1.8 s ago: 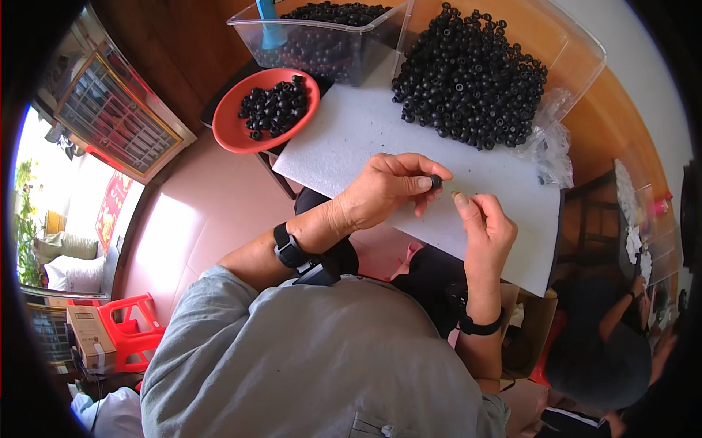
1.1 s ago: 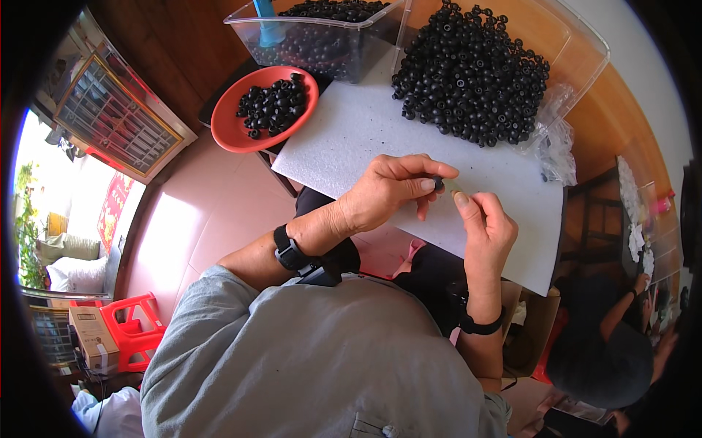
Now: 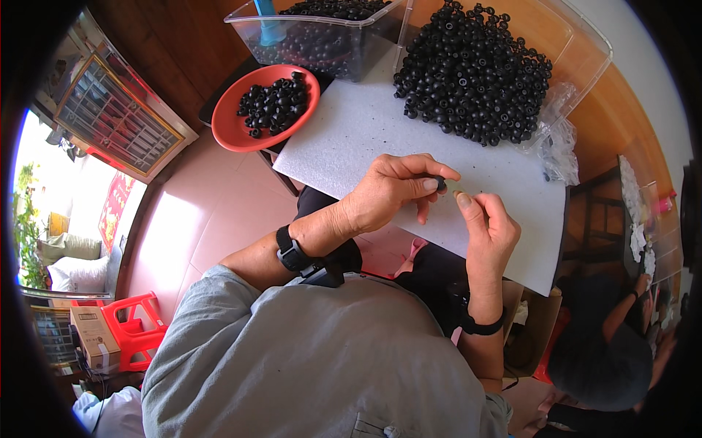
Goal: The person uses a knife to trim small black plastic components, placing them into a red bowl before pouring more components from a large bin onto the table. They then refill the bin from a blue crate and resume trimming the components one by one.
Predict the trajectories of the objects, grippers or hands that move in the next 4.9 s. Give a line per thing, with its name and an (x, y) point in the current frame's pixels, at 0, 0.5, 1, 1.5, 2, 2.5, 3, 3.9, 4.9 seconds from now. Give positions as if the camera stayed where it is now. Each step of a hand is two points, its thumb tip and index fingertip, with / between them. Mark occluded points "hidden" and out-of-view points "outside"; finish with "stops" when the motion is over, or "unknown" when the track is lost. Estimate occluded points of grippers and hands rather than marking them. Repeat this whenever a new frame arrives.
small knife with pale handle: (457, 194) (456, 195) (466, 192) (456, 194) (461, 192) (454, 192) (450, 197) (496, 219) (502, 144)
small black plastic ring: (440, 184) (437, 186) (439, 185) (438, 184) (439, 185) (436, 187) (297, 74) hidden hidden
left hand: (437, 184)/(453, 179) (435, 185)/(450, 182) (434, 187)/(451, 183) (435, 183)/(449, 182) (435, 184)/(450, 181) (429, 188)/(450, 179) (333, 115)/(341, 89) (438, 93)/(421, 58) (452, 97)/(423, 55)

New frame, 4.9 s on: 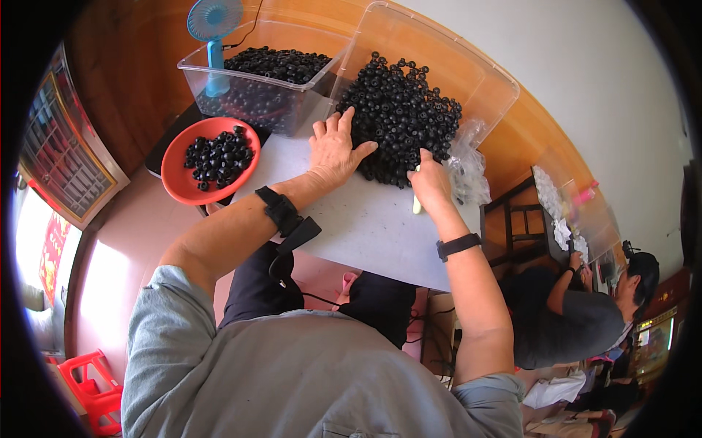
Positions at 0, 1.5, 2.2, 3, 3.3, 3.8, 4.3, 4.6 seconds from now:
small knife with pale handle: (418, 181) (435, 181) (419, 182) (424, 206) (432, 224) (425, 225) (452, 250) (429, 245)
pile of black plastic rings: (399, 123) (393, 129) (392, 127) (389, 137) (389, 141) (387, 148) stops
left hand: (373, 146)/(348, 108) (390, 168)/(366, 117) (397, 182)/(387, 131) (391, 214)/(390, 165) (380, 227)/(387, 181) (366, 235)/(376, 185) (340, 235)/(349, 222) (336, 228)/(343, 217)
right hand: (413, 173)/(427, 153) (438, 161)/(441, 159) (417, 161)/(409, 140) (420, 206)/(424, 183) (438, 223)/(438, 201) (422, 232)/(431, 212) (452, 259)/(456, 241) (428, 253)/(435, 250)

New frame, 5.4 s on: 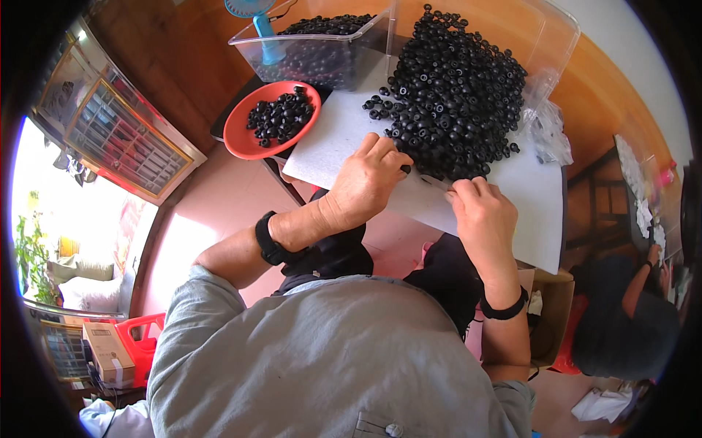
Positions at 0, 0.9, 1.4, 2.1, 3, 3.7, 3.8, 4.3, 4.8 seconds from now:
small knife with pale handle: (446, 188) (460, 185) (447, 185) (444, 188) (446, 190) (440, 205) (439, 204) (458, 204) (460, 203)
small black plastic ring: (406, 169) (424, 173) (424, 178) (423, 180) (423, 183) hidden hidden hidden hidden
left hand: (398, 173)/(407, 160) (420, 174)/(433, 169) (419, 180)/(439, 170) (419, 182)/(438, 174) (419, 185)/(438, 177) (302, 119)/(307, 104) (349, 145)/(350, 129) (405, 187)/(414, 174) (407, 184)/(414, 172)
right hand: (455, 194)/(461, 196) (464, 190)/(465, 193) (450, 185)/(462, 202) (448, 188)/(461, 206) (451, 189)/(462, 207) (445, 204)/(459, 212) (444, 206)/(458, 214) (468, 207)/(476, 216) (466, 206)/(474, 214)

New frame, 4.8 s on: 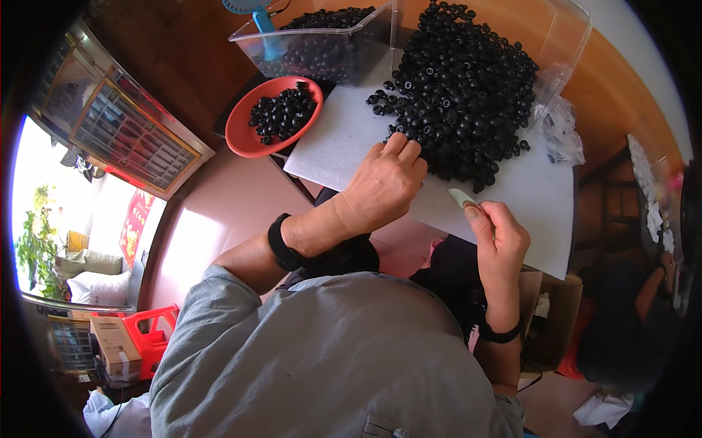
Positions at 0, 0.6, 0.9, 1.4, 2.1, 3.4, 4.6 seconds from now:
small knife with pale handle: (466, 203) (457, 192) (459, 192) (457, 191) (451, 194) (451, 197) (441, 208)
left hand: (412, 182)/(419, 169) (432, 187)/(443, 180) (428, 181)/(442, 177) (428, 181)/(444, 175) (428, 184)/(447, 178) (424, 186)/(443, 178) (427, 183)/(441, 181)
right hand: (472, 207)/(480, 215) (463, 198)/(467, 207) (464, 194)/(468, 206) (462, 193)/(470, 208) (456, 196)/(467, 209) (456, 198)/(467, 212) (448, 205)/(463, 216)

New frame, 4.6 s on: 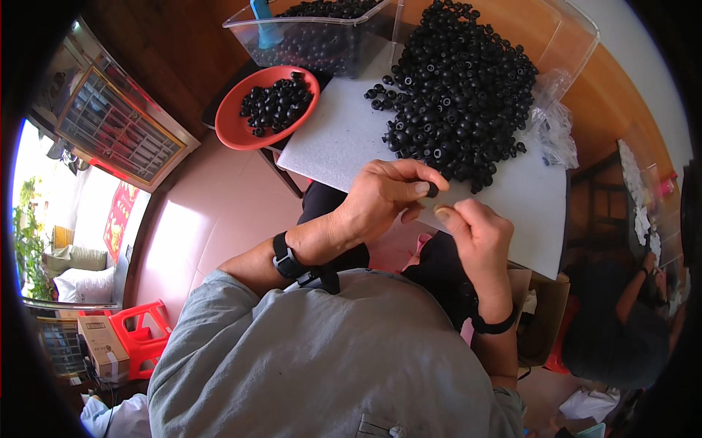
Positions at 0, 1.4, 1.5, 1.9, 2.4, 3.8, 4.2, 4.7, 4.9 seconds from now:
small knife with pale handle: (440, 208) (451, 204) (452, 203) (452, 200) (461, 196) (451, 196) (444, 202) (456, 198) (454, 198)
small black plastic ring: hidden (405, 155) (407, 155) (404, 169) (423, 175) (431, 188) stops
left hand: (428, 182)/(442, 181) (395, 161)/(401, 151) (399, 161)/(404, 151) (397, 172)/(405, 162) (421, 182)/(427, 172) (429, 188)/(449, 178) stops
right hand: (448, 205)/(461, 216) (457, 207)/(467, 214) (458, 207)/(467, 214) (458, 205)/(468, 213) (464, 200)/(469, 212) (457, 199)/(465, 214) (450, 203)/(459, 215) (461, 200)/(467, 214) (459, 200)/(466, 215)

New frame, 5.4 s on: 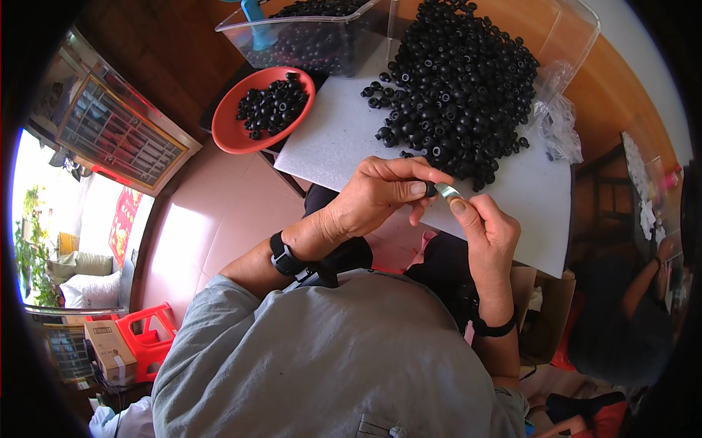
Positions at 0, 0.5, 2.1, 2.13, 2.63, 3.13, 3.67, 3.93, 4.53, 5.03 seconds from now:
small knife with pale handle: (452, 196) (448, 197) (452, 203) (453, 203) (454, 210) (460, 192) (450, 190) (450, 192) (445, 193) (474, 189)
small black plastic ring: hidden hidden (413, 172) (413, 171) (415, 169) (428, 180) (427, 181) (427, 183) (424, 184) (414, 178)
left hand: (426, 186)/(447, 180) (424, 186)/(443, 182) (401, 174)/(410, 163) (401, 176)/(411, 164) (406, 173)/(421, 163) (423, 179)/(439, 173) (423, 182)/(443, 173) (422, 183)/(442, 174) (423, 183)/(439, 178) (411, 181)/(428, 171)
right hand: (457, 199)/(465, 213) (453, 202)/(460, 213) (458, 208)/(464, 216) (458, 207)/(464, 215) (478, 228)/(465, 204) (465, 195)/(468, 207) (456, 193)/(465, 208) (455, 194)/(465, 209) (451, 195)/(462, 211) (479, 194)/(475, 210)

